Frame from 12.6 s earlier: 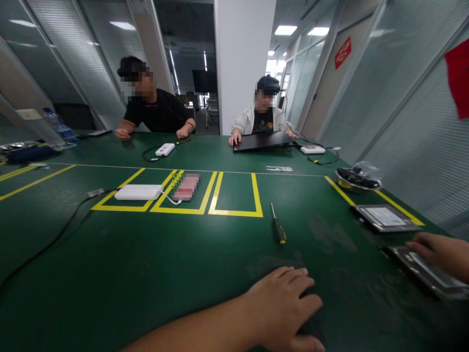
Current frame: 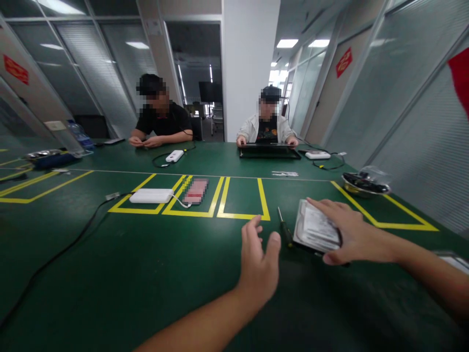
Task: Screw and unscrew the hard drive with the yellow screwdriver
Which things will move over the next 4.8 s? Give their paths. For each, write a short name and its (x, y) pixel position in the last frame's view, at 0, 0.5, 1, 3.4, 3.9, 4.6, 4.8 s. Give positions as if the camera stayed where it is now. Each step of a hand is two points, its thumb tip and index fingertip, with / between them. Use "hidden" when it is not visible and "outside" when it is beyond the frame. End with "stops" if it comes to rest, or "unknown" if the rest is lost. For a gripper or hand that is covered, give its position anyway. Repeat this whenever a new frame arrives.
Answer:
silver hard drive with white label: (318, 229) (251, 275) (238, 269) (247, 277) stops
left hand: (274, 237)/(263, 221) (247, 256)/(247, 246) (234, 254)/(233, 247) (240, 264)/(229, 239) stops
right hand: (326, 252)/(312, 199) (264, 326)/(247, 240) (329, 237)/(325, 223) (360, 256)/(358, 255) (354, 256)/(343, 250) (355, 253)/(350, 251) (352, 251)/(350, 248)

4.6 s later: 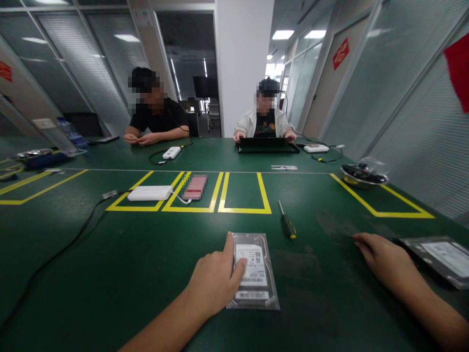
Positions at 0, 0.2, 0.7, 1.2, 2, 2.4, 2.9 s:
left hand: (242, 257)/(232, 233) (242, 257)/(232, 233) (244, 252)/(246, 242) (249, 252)/(256, 246) (237, 231)/(238, 235) (247, 248)/(249, 251) (241, 250)/(248, 251)
right hand: (357, 242)/(352, 240) (354, 240)/(352, 238) (261, 239)/(271, 238) (254, 243)/(265, 246) (281, 222)/(285, 234) (289, 224)/(286, 223) (284, 227)/(282, 229)

